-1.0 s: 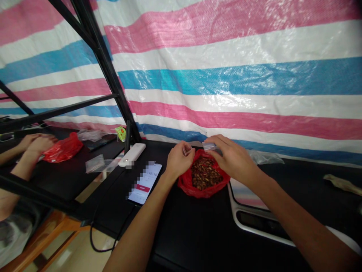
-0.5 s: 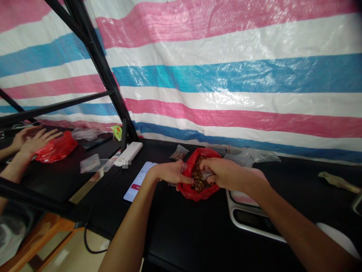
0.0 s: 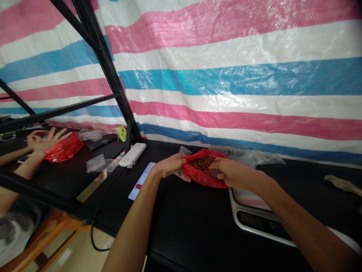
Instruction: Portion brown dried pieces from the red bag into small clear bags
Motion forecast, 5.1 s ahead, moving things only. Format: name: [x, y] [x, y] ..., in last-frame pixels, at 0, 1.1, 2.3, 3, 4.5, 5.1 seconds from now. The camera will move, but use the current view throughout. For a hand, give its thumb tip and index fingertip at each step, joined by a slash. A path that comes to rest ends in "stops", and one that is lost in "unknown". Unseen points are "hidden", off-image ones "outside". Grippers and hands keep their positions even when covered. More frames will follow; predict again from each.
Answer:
red plastic bag of brown dried pieces: [205, 168] [206, 170] [205, 176] stops
small clear zip bag: [180, 173] [180, 169] [197, 155] [190, 155] stops
small clear plastic scoop: hidden hidden [205, 149] [207, 165] [211, 148] hidden
left hand: [193, 167]/[195, 171] [197, 154]/[193, 161] [207, 156]/[202, 155] [196, 160]/[194, 158] [202, 155]/[199, 156] [197, 161]/[195, 157]

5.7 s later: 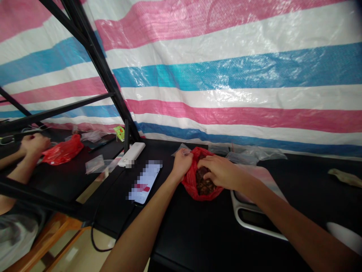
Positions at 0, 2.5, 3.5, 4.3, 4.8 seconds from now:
small clear zip bag: [186, 152] [186, 148] [268, 178] [259, 182] [258, 185]
left hand: [192, 155]/[190, 156] [192, 151]/[188, 142] [221, 199]/[212, 189] [215, 159]/[212, 168] [183, 145]/[186, 157]
right hand: [207, 174]/[199, 171] [215, 224]/[222, 228] [259, 167]/[261, 165] [257, 174]/[241, 159] [235, 170]/[235, 168]

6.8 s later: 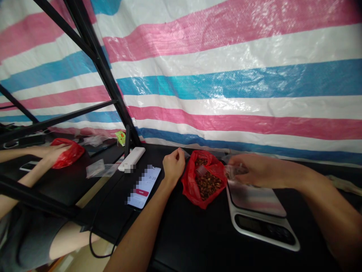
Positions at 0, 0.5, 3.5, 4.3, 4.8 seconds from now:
small clear zip bag: [236, 171] [217, 171] [219, 171] [231, 173] [239, 175]
right hand: [234, 176]/[236, 178] [216, 173]/[210, 170] [216, 171]/[215, 176] unknown

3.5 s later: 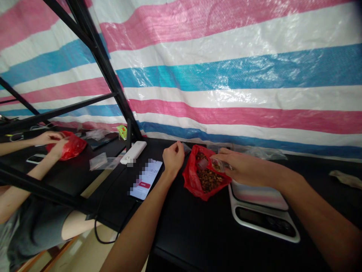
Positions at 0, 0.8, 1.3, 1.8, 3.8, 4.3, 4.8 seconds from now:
small clear zip bag: [221, 165] [233, 168] [241, 169] [251, 175] hidden [251, 179] hidden
left hand: [179, 141]/[182, 153] [179, 141]/[182, 153] [178, 141]/[181, 153] [197, 155]/[191, 164] [190, 150]/[185, 160] [196, 155]/[189, 164] [195, 154]/[189, 163]

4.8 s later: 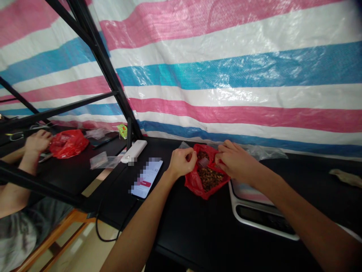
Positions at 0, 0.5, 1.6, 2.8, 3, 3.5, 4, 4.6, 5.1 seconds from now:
small clear zip bag: hidden hidden [223, 156] [208, 158] [207, 158] [205, 156] [208, 157] stops
left hand: [196, 153]/[190, 162] [195, 152]/[190, 162] [217, 160]/[216, 156] [202, 151]/[204, 153] [202, 150]/[204, 152] [201, 150]/[203, 152] [202, 150]/[204, 150] stops
right hand: [220, 162]/[222, 167] [216, 166]/[217, 169] [220, 157]/[221, 145] [216, 154]/[217, 158] [214, 154]/[214, 157] [210, 152]/[210, 153] [210, 147]/[209, 150] [208, 150]/[207, 153] [207, 148]/[207, 149]

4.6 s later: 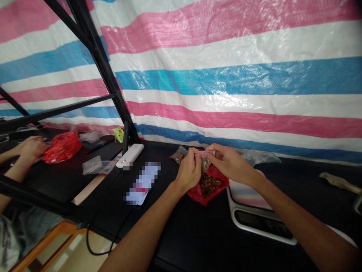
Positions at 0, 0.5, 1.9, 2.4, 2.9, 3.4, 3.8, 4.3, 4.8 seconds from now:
small clear zip bag: [205, 162] [206, 162] [206, 161] [206, 160] [205, 160] [205, 160] [204, 160] [202, 161] [177, 149]
left hand: [199, 154]/[200, 155] [201, 155]/[202, 154] [205, 150]/[205, 153] [206, 153]/[206, 152] [204, 151]/[205, 151] [204, 152]/[204, 151] [204, 151]/[204, 151] [201, 149]/[201, 151] [178, 146]/[173, 141]
right hand: [206, 154]/[205, 157] [205, 153]/[204, 154] [207, 151]/[207, 152] [209, 152]/[208, 152] [206, 151]/[205, 151] [206, 152]/[206, 153] [207, 152]/[206, 152] [206, 153]/[205, 152] [228, 146]/[225, 147]

